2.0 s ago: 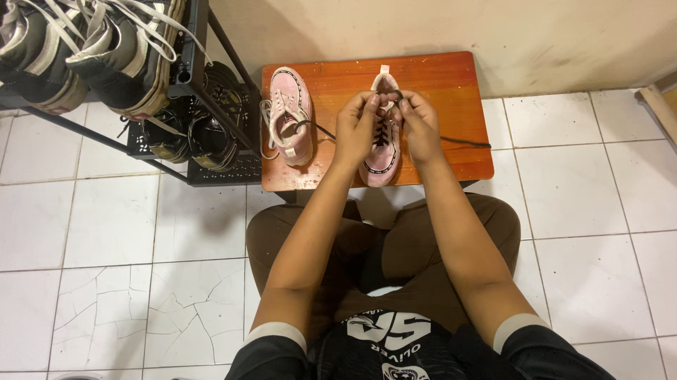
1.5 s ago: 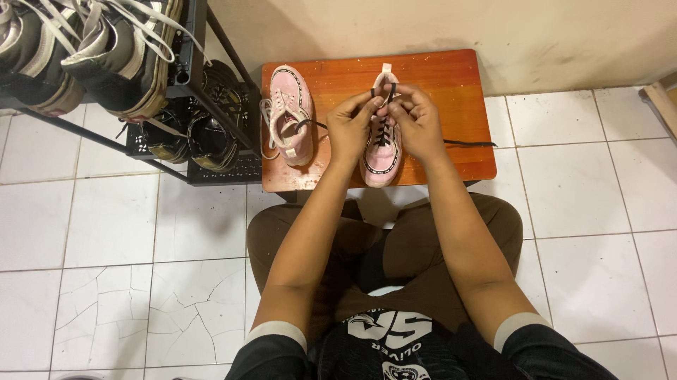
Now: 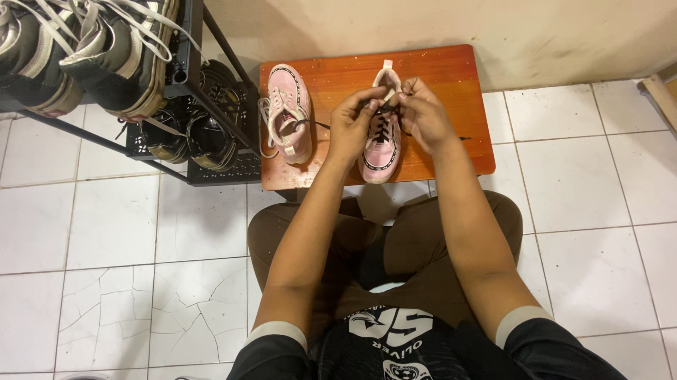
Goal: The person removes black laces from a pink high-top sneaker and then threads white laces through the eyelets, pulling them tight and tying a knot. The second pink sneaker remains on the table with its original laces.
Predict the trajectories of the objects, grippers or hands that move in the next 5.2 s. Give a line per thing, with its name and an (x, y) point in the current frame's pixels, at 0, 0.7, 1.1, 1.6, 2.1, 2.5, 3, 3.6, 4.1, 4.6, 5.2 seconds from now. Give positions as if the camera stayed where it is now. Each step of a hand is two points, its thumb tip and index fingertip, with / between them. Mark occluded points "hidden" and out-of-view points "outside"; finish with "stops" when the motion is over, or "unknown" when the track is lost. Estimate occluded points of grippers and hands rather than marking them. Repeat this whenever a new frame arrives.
pink sneaker with black laces: (381, 135) (381, 135) (381, 135) (381, 135) (381, 135) (384, 131) (360, 133) (169, 230) (147, 238) (177, 191) (194, 164)
left hand: (377, 102)/(382, 92) (379, 105)/(371, 96) (377, 105)/(369, 98) (335, 115)/(334, 105) (349, 126)/(360, 99) (368, 118)/(377, 104) (364, 147)/(338, 124) (212, 233)/(178, 183) (162, 260)/(156, 243) (191, 206)/(194, 202) (185, 157)/(181, 155)
right hand: (402, 94)/(405, 93) (386, 109)/(393, 93) (393, 107)/(384, 93) (443, 90)/(458, 85) (427, 112)/(437, 105) (370, 161)/(408, 105) (395, 124)/(421, 76) (252, 179)/(214, 154) (180, 237)/(177, 219) (203, 218)/(194, 187) (209, 189)/(200, 154)

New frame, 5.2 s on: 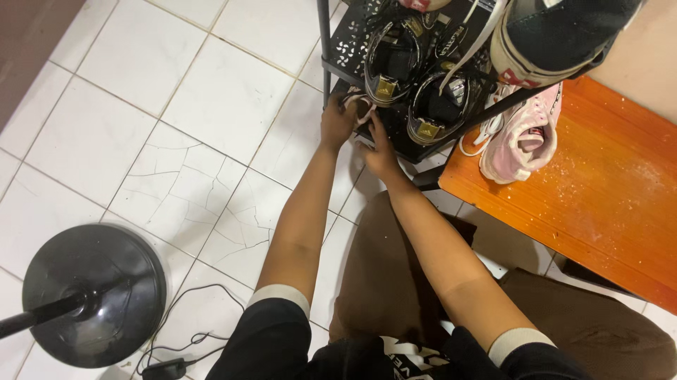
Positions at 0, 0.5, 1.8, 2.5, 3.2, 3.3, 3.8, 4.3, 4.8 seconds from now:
pink sneaker with black laces: (359, 108) (356, 126) stops
pink sneaker: (525, 135) (525, 135) (617, 178) (615, 183) (613, 182) (610, 183) (614, 184) (614, 187) (620, 187)
white shoelace: (483, 134) (483, 134) (483, 134) (483, 134) (494, 124) (494, 133) (495, 142) (478, 129) (483, 128)
left hand: (355, 96)/(346, 88) (346, 111)/(325, 102) (532, 166)/(551, 147) (591, 198)/(603, 186) (612, 146)/(637, 122) (628, 159)/(639, 147) (634, 206)/(628, 194) (611, 204)/(608, 196) (611, 192)/(611, 192)
right hand: (354, 142)/(369, 100) (353, 161)/(355, 128) outside (585, 212)/(618, 187) (583, 217)/outside (579, 218)/(671, 183) (585, 220)/(635, 178) (612, 213)/(640, 185) (633, 213)/(639, 214)

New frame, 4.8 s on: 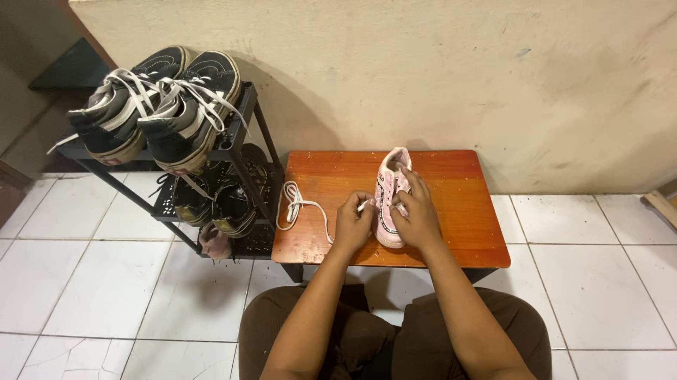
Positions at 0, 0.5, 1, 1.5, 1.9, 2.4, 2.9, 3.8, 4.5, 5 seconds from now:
white shoelace: (296, 203) (297, 206) (300, 204) (302, 202) (297, 203) (301, 203) (302, 208) (352, 230) (368, 232) (337, 218)
left hand: (372, 203)/(373, 202) (377, 209)/(375, 208) (388, 205)/(383, 205) (392, 209)/(389, 203) (387, 210)/(382, 199) (399, 217)/(397, 203) (400, 223)/(401, 215) (445, 301)/(460, 296) (342, 222)/(348, 225) (390, 208)/(391, 203)
right hand: (393, 208)/(396, 207) (394, 210)/(396, 208) (392, 206)/(394, 203) (398, 205)/(398, 202) (395, 205)/(396, 202) (414, 196)/(414, 197) (417, 204)/(411, 202) (388, 219)/(386, 204) (388, 212)/(405, 201) (397, 208)/(404, 205)

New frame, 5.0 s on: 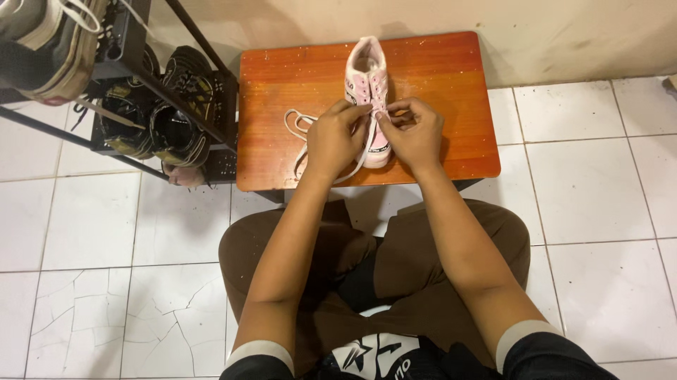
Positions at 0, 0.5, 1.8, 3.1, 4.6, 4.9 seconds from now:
white shoelace: (309, 132) (307, 131) (383, 116) (386, 114) (360, 120) (383, 116)
left hand: (368, 115)/(370, 108) (371, 122)/(367, 118) (331, 129)/(328, 116) (329, 124)/(326, 117) (291, 107)/(291, 107) (284, 110)/(287, 110)
right hand: (380, 113)/(389, 109) (388, 117)/(385, 110) (440, 91)/(451, 73) (415, 102)/(412, 108) (458, 94)/(445, 99) (519, 74)/(522, 68)

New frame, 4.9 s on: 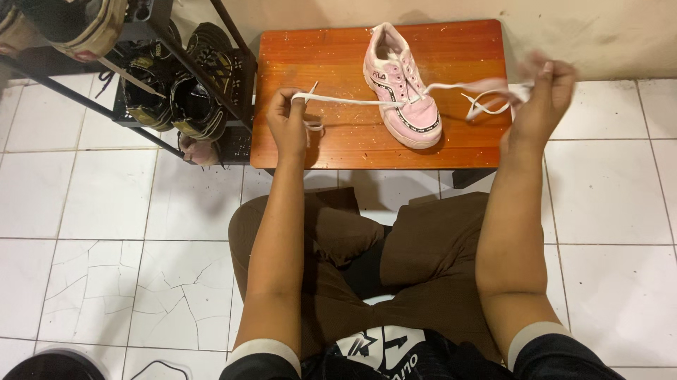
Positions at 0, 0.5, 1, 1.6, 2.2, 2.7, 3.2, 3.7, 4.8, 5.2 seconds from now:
pink sneaker: (402, 87) (400, 87) (390, 97) (388, 97) (390, 89) (392, 91) (393, 96) (391, 98) (392, 101) (392, 95)
white shoelace: (400, 101) (365, 105) (391, 112) (414, 108) (444, 92) (453, 96) (446, 106) (454, 101) (436, 109) (454, 109)
left hand: (301, 91)/(303, 91) (266, 100)/(285, 96) (307, 93)/(305, 91) (352, 88)/(345, 85) (397, 102)/(393, 100) (400, 107)/(399, 100) (399, 114)/(397, 103) (398, 114)/(394, 104) (393, 119)/(393, 105) (391, 118)/(392, 104)
right hand: (542, 64)/(545, 58) (431, 100)/(457, 101) (452, 86)/(467, 81) (394, 111)/(412, 99) (404, 102)/(409, 100) (407, 101)/(413, 98) (544, 75)/(528, 82) (518, 74)/(523, 96) (480, 88)/(483, 90) (541, 74)/(542, 69)

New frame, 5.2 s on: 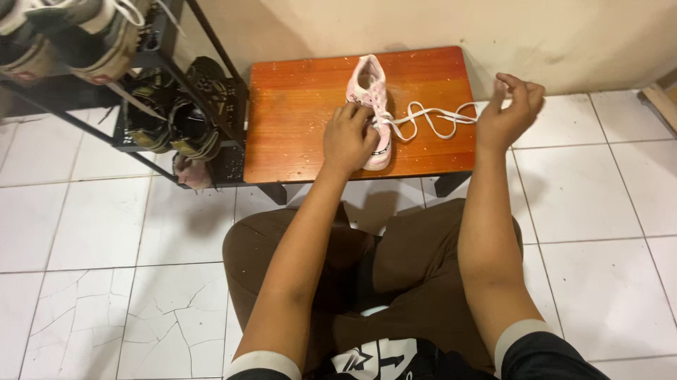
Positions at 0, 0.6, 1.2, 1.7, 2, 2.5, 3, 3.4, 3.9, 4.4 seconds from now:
white shoelace: (425, 116) (418, 117) (420, 126) (421, 137) (369, 114) (374, 111) (387, 127) (382, 134) (377, 138) (374, 136)
left hand: (371, 128)/(371, 115) (370, 127)/(370, 116) (371, 130)/(370, 119) (365, 123)/(367, 98) (364, 108)/(369, 115) (367, 98)/(377, 103) (364, 118)/(369, 109) (360, 123)/(377, 110) (361, 120)/(364, 113) (360, 121)/(364, 112)
right hand: (495, 83)/(495, 79) (463, 108)/(466, 110) unknown

